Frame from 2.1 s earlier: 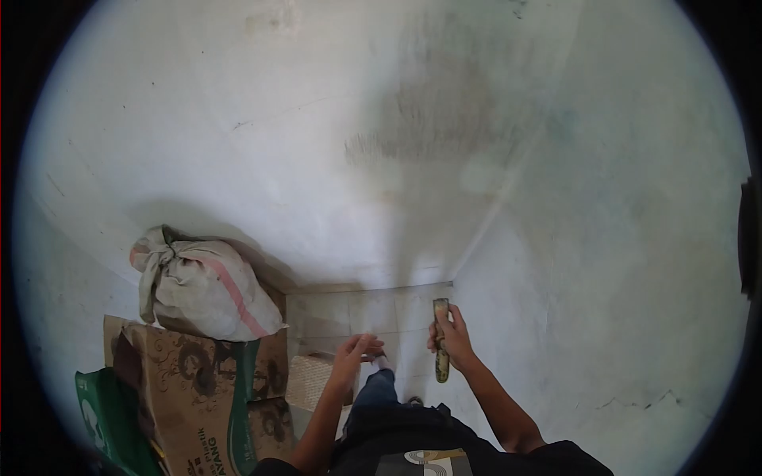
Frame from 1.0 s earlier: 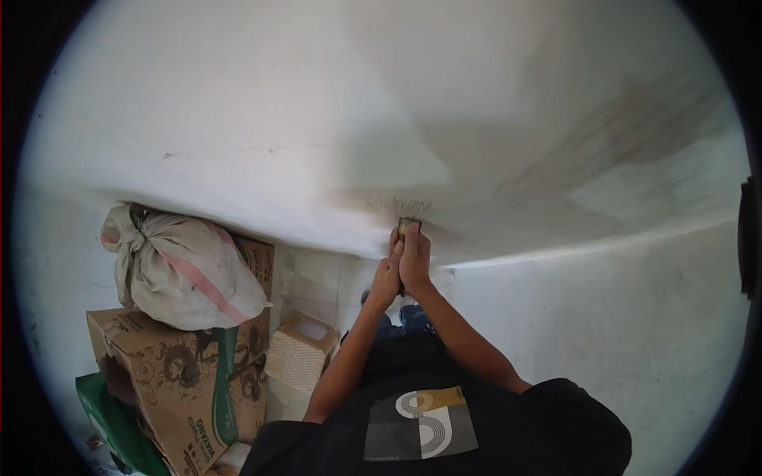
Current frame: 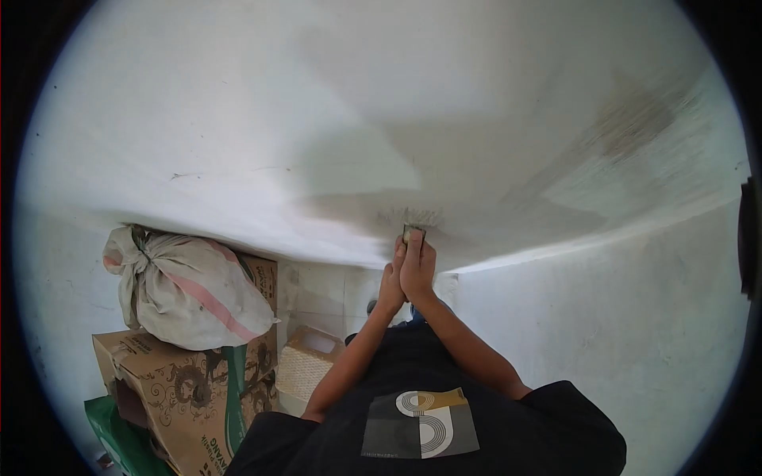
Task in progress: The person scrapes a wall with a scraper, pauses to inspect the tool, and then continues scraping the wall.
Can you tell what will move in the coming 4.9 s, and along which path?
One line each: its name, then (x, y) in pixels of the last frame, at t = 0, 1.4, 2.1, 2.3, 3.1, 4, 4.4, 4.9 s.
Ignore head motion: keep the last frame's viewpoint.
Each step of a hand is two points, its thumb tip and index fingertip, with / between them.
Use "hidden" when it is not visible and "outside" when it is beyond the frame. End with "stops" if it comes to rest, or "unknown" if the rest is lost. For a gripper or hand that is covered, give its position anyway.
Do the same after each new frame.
worn yellow-green scraper: (412, 253) (399, 255) (399, 250) (397, 248) (399, 251) (389, 255) (389, 253) (401, 255)
left hand: (404, 245)/(405, 230) (387, 248)/(401, 256) (386, 251)/(395, 247) (385, 252)/(395, 247) (385, 247)/(401, 253) (376, 252)/(392, 264) (374, 249)/(393, 262) (391, 253)/(401, 268)
right hand: (414, 227)/(399, 245) (402, 231)/(386, 252) (403, 231)/(386, 252) (401, 229)/(384, 251) (404, 227)/(386, 251) (391, 229)/(376, 252) (390, 228)/(375, 252) (409, 229)/(390, 251)

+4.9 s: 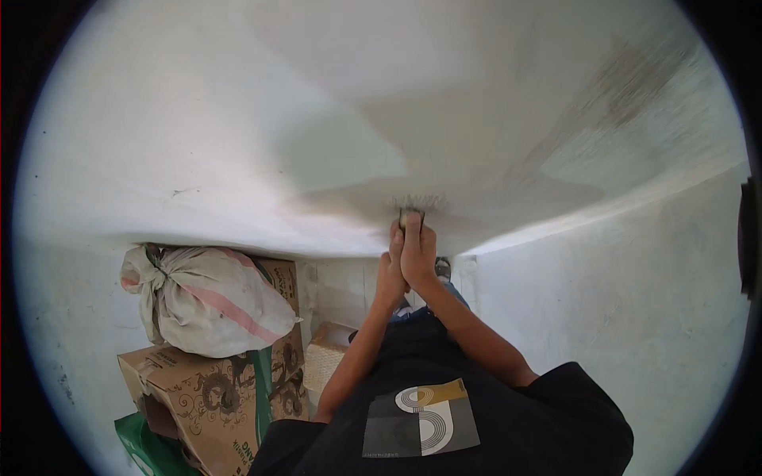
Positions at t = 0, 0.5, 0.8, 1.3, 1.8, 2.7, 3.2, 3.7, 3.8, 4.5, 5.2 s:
worn yellow-green scraper: (410, 243) (411, 244) (410, 245) (410, 244) (404, 238) (410, 244) (417, 244) (424, 244) (426, 241) (450, 245) (468, 242)
left hand: (400, 241)/(413, 256) (397, 240)/(420, 262) (395, 243)/(418, 265) (396, 239)/(420, 267) (392, 241)/(407, 250) (400, 238)/(403, 228) (403, 239)/(413, 237) (410, 241)/(432, 266) (413, 229)/(432, 253) (439, 237)/(451, 258) (457, 238)/(468, 269)
right hand: (414, 215)/(398, 239) (417, 215)/(400, 242) (412, 221)/(397, 246) (413, 219)/(398, 243) (408, 213)/(394, 240) (412, 214)/(398, 240) (421, 215)/(404, 240) (433, 218)/(413, 241) (433, 216)/(414, 240) (459, 214)/(439, 240) (476, 220)/(457, 243)

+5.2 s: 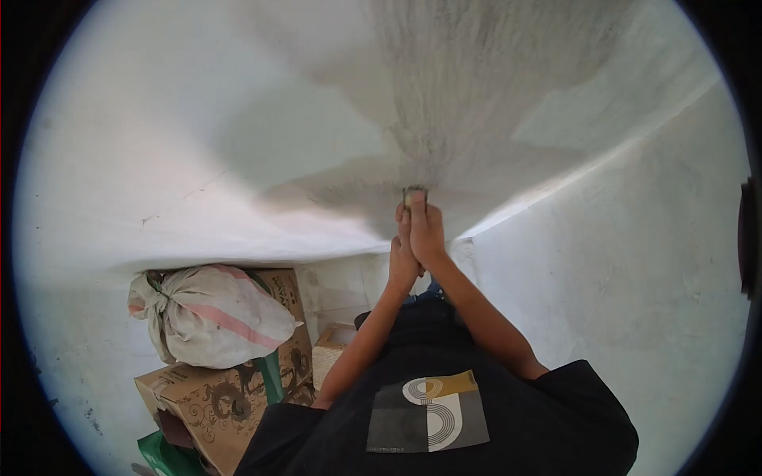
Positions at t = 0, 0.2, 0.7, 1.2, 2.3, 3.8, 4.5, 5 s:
worn yellow-green scraper: (416, 224) (416, 220) (418, 220) (414, 222) (399, 228) (388, 232) (376, 233) (372, 233)
left hand: (402, 222)/(426, 251) (401, 220)/(426, 236) (395, 214)/(412, 207) (395, 218)/(404, 207) (391, 226)/(408, 234) (393, 242)/(377, 223) (368, 237)/(388, 240) (359, 237)/(386, 246)
right hand: (417, 199)/(403, 226) (417, 197)/(404, 226) (412, 197)/(405, 225) (408, 198)/(402, 224) (395, 203)/(385, 229) (378, 206)/(372, 234) (369, 208)/(362, 235) (367, 211)/(362, 239)

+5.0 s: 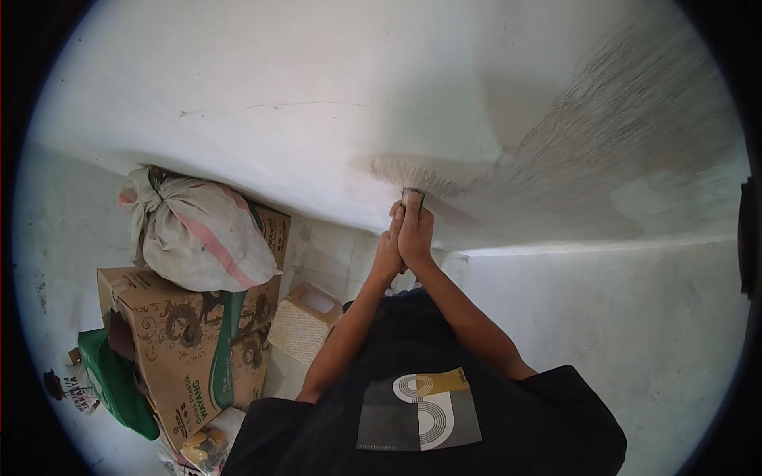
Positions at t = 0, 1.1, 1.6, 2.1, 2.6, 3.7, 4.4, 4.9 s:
worn yellow-green scraper: (410, 221) (397, 221) (392, 216) (386, 216) (383, 212) (447, 232) (450, 228) (459, 241)
left hand: (398, 219)/(413, 238) (380, 212)/(401, 237) (398, 241)/(383, 204) (379, 219)/(381, 212) (388, 230)/(375, 207) (434, 222)/(444, 253) (438, 218)/(451, 236) (445, 232)/(450, 248)
right hand: (417, 200)/(397, 223) (400, 193)/(382, 216) (395, 189)/(376, 213) (390, 188)/(372, 214) (390, 180)/(370, 207) (459, 208)/(436, 229) (463, 203)/(440, 228) (476, 214)/(451, 237)

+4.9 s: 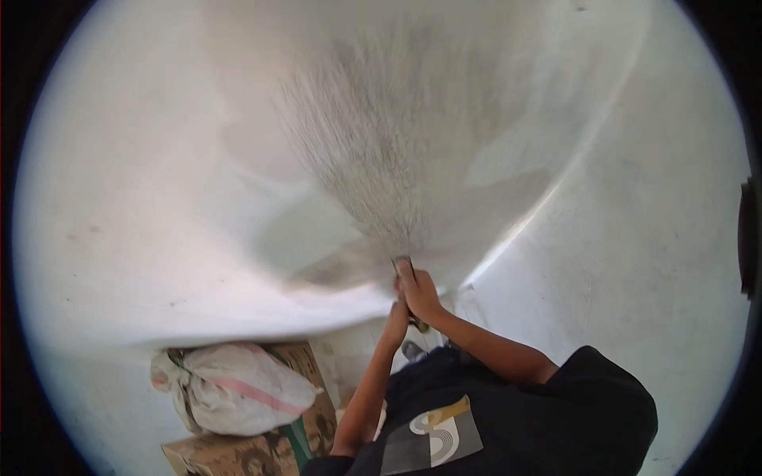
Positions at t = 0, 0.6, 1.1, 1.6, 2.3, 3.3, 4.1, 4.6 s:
worn yellow-green scraper: (410, 290) (445, 390) (493, 475) outside outside (433, 470) (396, 368) (381, 328)
left hand: (396, 290)/(414, 298) (433, 387)/(435, 387) (472, 475)/(475, 471) outside outside (404, 461)/(409, 458) (358, 344)/(369, 346) (346, 310)/(360, 306)
right hand: (401, 266)/(399, 292) (436, 399)/(441, 394) outside outside outside outside (391, 362)/(385, 367) (382, 319)/(375, 328)

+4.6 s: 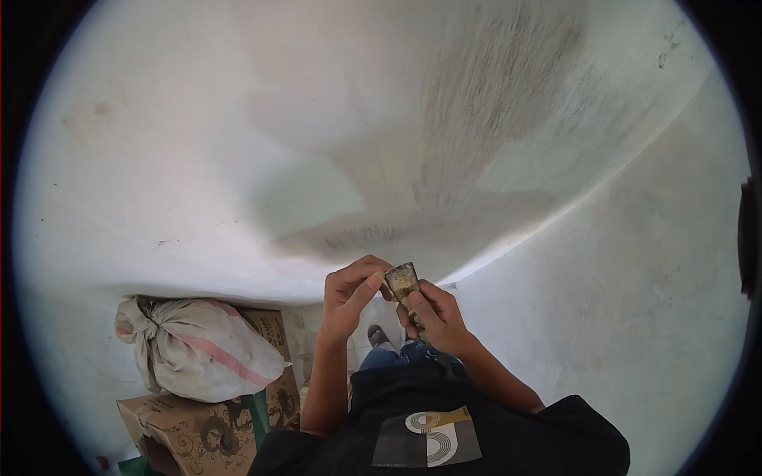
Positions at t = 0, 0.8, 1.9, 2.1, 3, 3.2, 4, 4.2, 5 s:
worn yellow-green scraper: (412, 303) (442, 284) (412, 265) (412, 256) (423, 238) (424, 235) (421, 261) (421, 261) (414, 248)
left hand: (379, 278)/(393, 276) (415, 260)/(421, 255) (400, 247)/(418, 262) (399, 236)/(418, 253) (409, 213)/(430, 236) (408, 220)/(428, 243) (406, 235)/(427, 254) (407, 234)/(426, 254) (400, 230)/(418, 250)
right hand: (414, 293)/(401, 302) (440, 276)/(428, 287) (413, 248)/(405, 254) (412, 238)/(406, 243) (422, 218)/(415, 224) (426, 223)/(418, 229) (423, 237)/(414, 243) (420, 237)/(412, 243) (412, 237)/(408, 241)

